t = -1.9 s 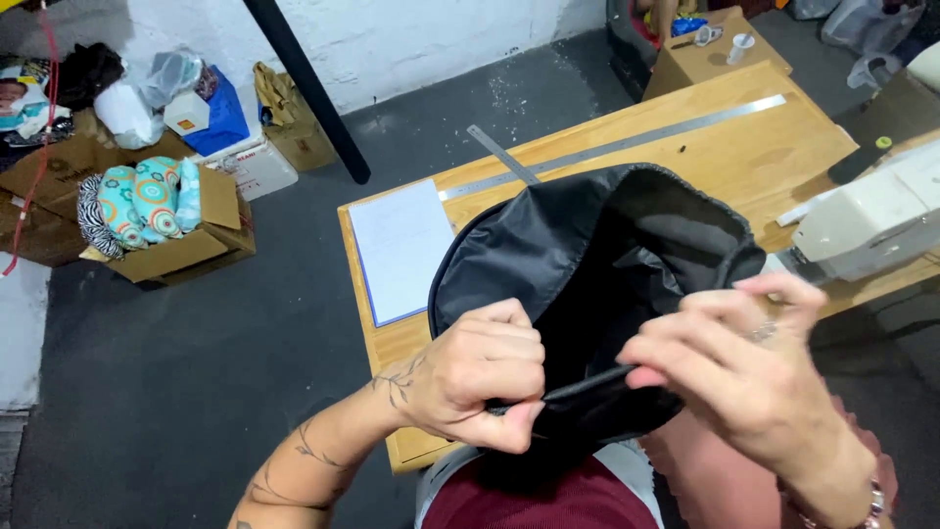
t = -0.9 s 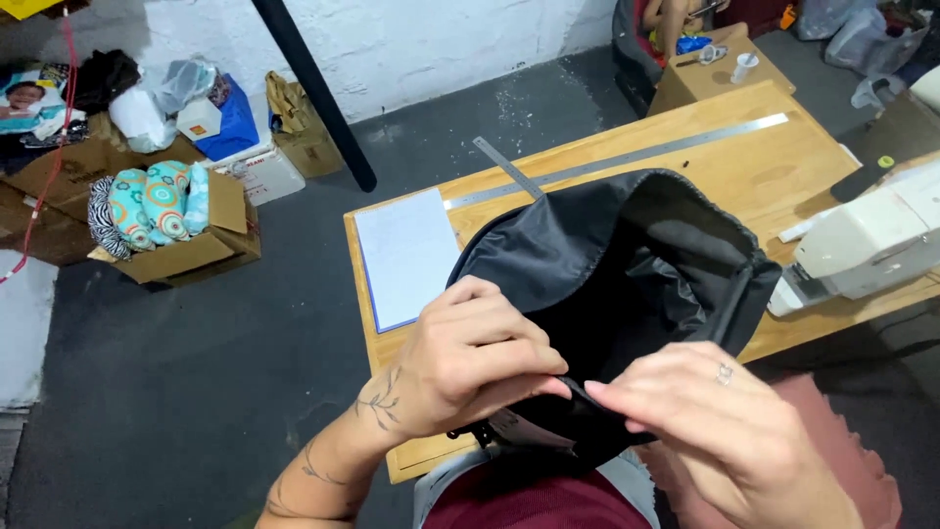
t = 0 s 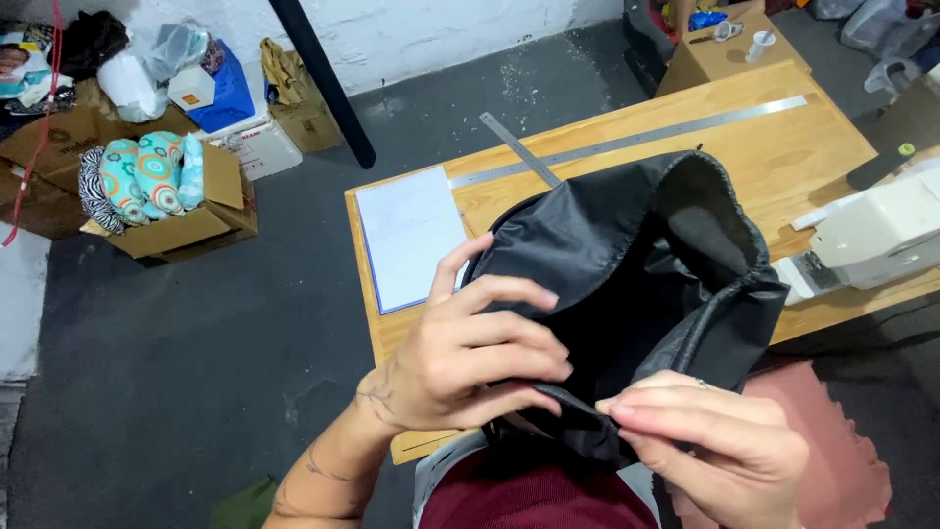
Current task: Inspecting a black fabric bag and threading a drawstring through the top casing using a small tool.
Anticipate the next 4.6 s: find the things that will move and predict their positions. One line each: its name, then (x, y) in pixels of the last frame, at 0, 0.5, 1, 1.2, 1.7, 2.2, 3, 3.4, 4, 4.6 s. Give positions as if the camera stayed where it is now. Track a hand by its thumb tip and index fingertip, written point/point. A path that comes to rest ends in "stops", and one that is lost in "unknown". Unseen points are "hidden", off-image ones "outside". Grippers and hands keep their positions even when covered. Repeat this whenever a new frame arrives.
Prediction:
black fabric bag with printed base: (624, 301) (639, 295) (626, 294) (644, 291) (626, 296) (629, 288) (649, 279) (637, 280) stops
left hand: (563, 403)/(564, 374) (583, 405)/(567, 385) (564, 382)/(534, 378) (580, 397)/(541, 391) (554, 378)/(522, 374) (540, 369)/(508, 367) (592, 383)/(577, 372) (596, 365)/(584, 363) (566, 367)/(566, 337) (556, 355)/(564, 345)
right hand: (622, 439)/(618, 410) (611, 428)/(621, 396) (697, 374)/(697, 351) (611, 389)/(615, 388) (678, 371)/(692, 360) (767, 281)/(758, 257) (607, 396)/(611, 376) (619, 385)/(623, 369) (636, 366)/(636, 360) (633, 375)/(632, 367)

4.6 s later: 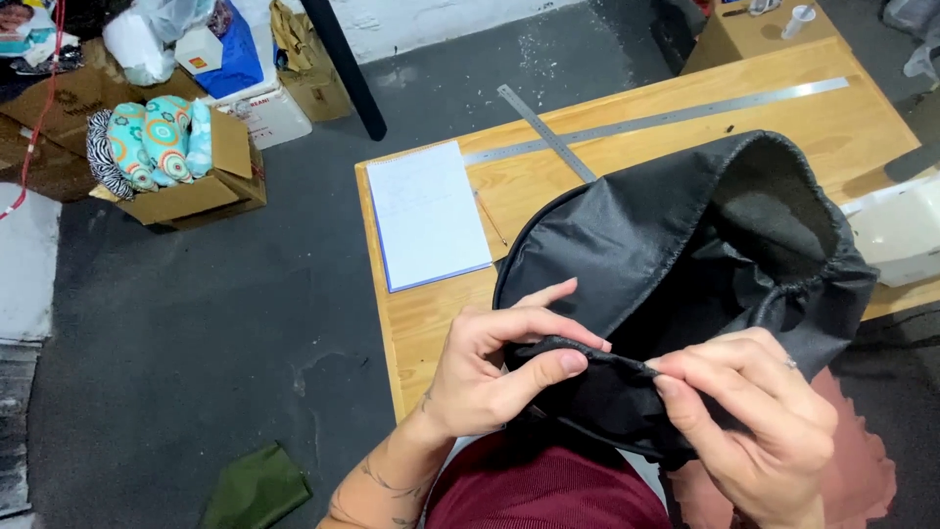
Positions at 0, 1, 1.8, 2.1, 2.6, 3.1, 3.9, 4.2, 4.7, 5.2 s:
black fabric bag with printed base: (679, 279) (685, 279) (685, 289) (650, 267) (617, 255) (596, 217) (481, 236) (502, 234) (517, 239) (518, 237)
teal pencil: hidden hidden hidden hidden hidden hidden hidden (643, 296) (647, 298) (710, 277)
left hand: (586, 355)/(594, 344) (598, 373)/(601, 366) (604, 391)/(617, 375) (590, 409)/(603, 389) (584, 394)/(566, 363) (580, 385)/(532, 382) (570, 316)/(572, 323) (578, 331)/(577, 332) (571, 348)/(572, 334) (577, 337)/(580, 326)
right hand: (665, 376)/(663, 367) (660, 390)/(665, 378) (676, 391)/(681, 377) (678, 351)/(665, 356) (655, 321)/(645, 325) (637, 257)/(617, 281) (575, 283)/(576, 243) (583, 374)/(615, 366) (638, 302)/(660, 282) (735, 304)/(736, 291)

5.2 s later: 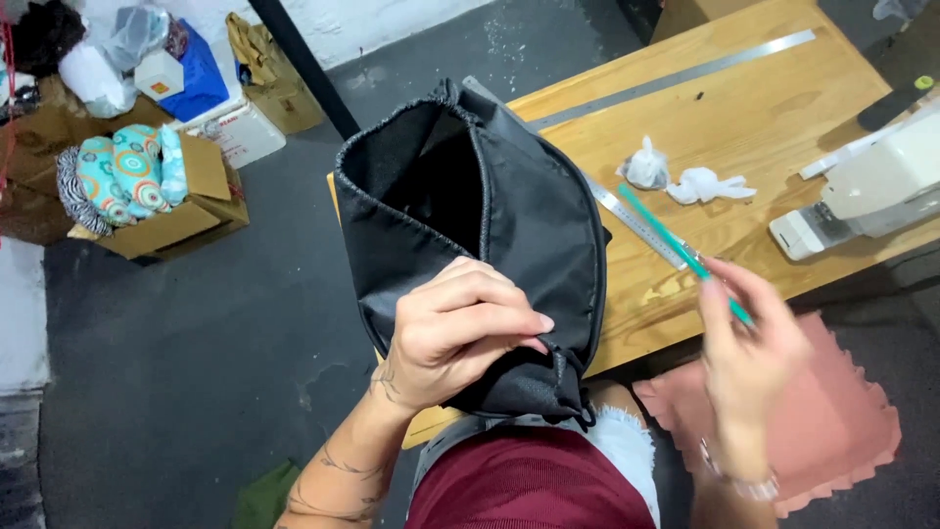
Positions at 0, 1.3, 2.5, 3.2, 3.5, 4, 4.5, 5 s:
black fabric bag with printed base: (473, 242) (481, 241) (500, 241) (491, 242) (487, 242) (466, 266) (500, 261) (721, 138)
teal pencil: (684, 254) (633, 373) (651, 397) (645, 395) (585, 422) (503, 445) (386, 477) (508, 274)
left hand: (544, 337)/(546, 326) (596, 343)/(612, 327) (649, 378)/(645, 371) (617, 303)/(628, 317) (611, 488)/(553, 330) (505, 384)/(507, 357) (546, 321)/(546, 294) (707, 235)/(678, 235)
right hand: (713, 278)/(712, 265) (647, 397)/(623, 401) (621, 423)/(632, 396) (628, 420)/(624, 362) (579, 437)/(592, 384) (571, 395)/(541, 353) (631, 280)/(615, 264) (735, 225)/(732, 212)

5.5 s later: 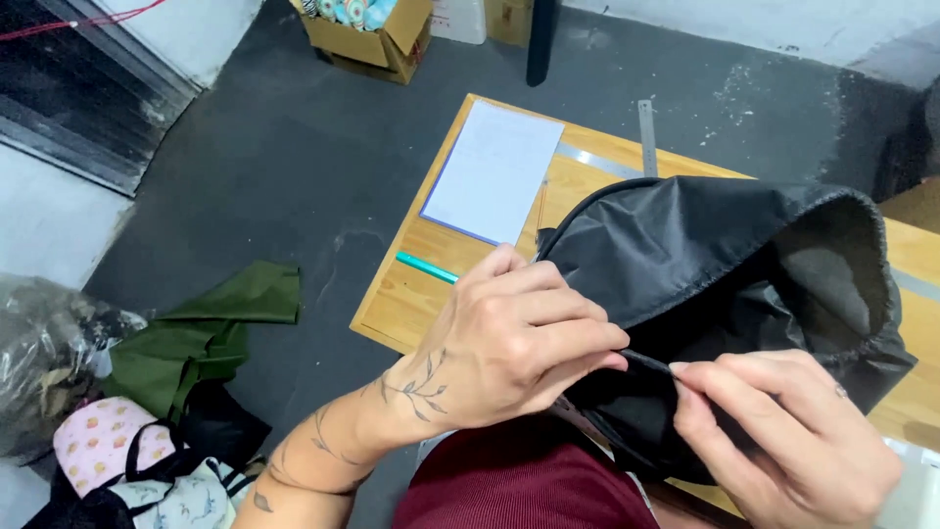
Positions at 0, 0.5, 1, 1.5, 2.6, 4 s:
black fabric bag with printed base: (720, 309) (703, 304) (694, 304) (696, 303) (689, 301) (671, 302)
teal pencil: (432, 270) (405, 293) (385, 297) (393, 290) (416, 304) (394, 306)
left hand: (627, 353)/(615, 340) (601, 353)/(598, 343) (586, 354)/(565, 333) (585, 341)/(586, 336) (601, 368)/(599, 350) (586, 343)/(582, 366)
right hand: (680, 394)/(688, 372) (677, 382)/(679, 369) (658, 368)/(661, 366) (655, 376)/(657, 369) (664, 377)/(677, 373) (643, 365)/(652, 369)

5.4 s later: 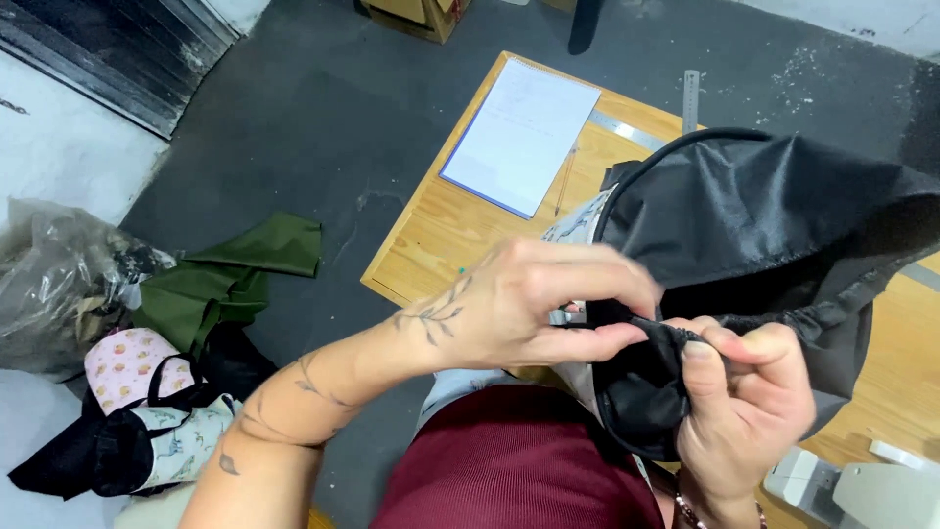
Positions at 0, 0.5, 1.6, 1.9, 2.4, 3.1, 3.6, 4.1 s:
black fabric bag with printed base: (727, 272) (743, 286) (726, 284) (699, 277) stops
teal pencil: (464, 273) (588, 318) (523, 348) (505, 356) hidden hidden hidden hidden
left hand: (641, 333)/(647, 314) (667, 344)/(664, 334) (708, 363)/(682, 332) (734, 394)/(716, 344) (696, 363)/(691, 337) (698, 377)/(691, 347) (683, 381)/(677, 357) (680, 389)/(676, 325)
right hand: (698, 345)/(723, 361) (707, 350)/(725, 358) (714, 369)/(719, 367) (714, 369)/(709, 367) (743, 348)/(756, 360) (751, 374)/(758, 397) (745, 383)/(744, 392) (735, 365)/(733, 375)

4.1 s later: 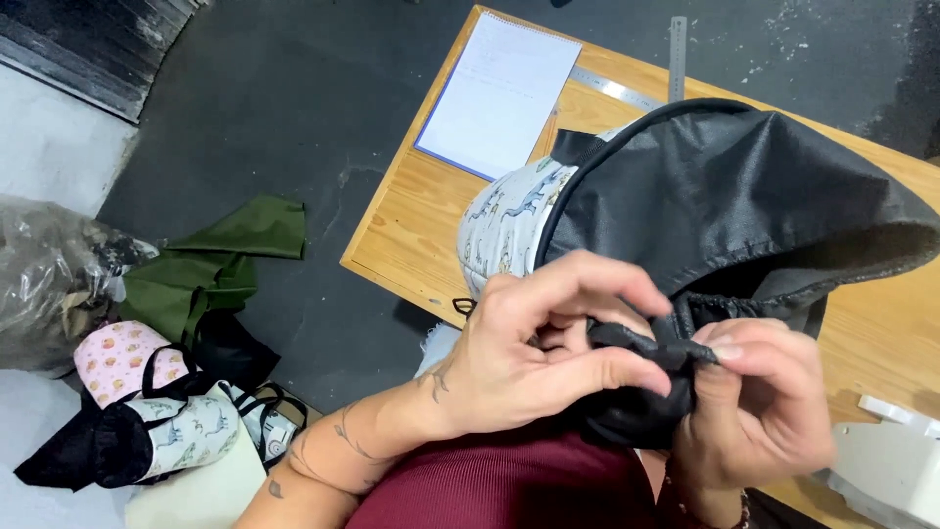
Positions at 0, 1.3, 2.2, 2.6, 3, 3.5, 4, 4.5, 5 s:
black fabric bag with printed base: (683, 257) (609, 213) (612, 216) (614, 217) (613, 226) (626, 233) (629, 233) (634, 237) (636, 242)
left hand: (656, 381)/(651, 310) (609, 337)/(610, 291) (612, 348)/(622, 319) (621, 363)/(616, 310) (598, 342)/(614, 315) (604, 329)/(619, 305) (601, 337)/(621, 310) (603, 340)/(619, 316) (618, 365)/(624, 322)
right hand: (719, 344)/(717, 354) (693, 276)/(696, 287) (647, 320)/(644, 321) (636, 323)/(627, 333) (642, 332)/(634, 338) (654, 326)/(647, 335) (654, 336)/(639, 340) (652, 339)/(643, 346) (662, 334)/(656, 336)

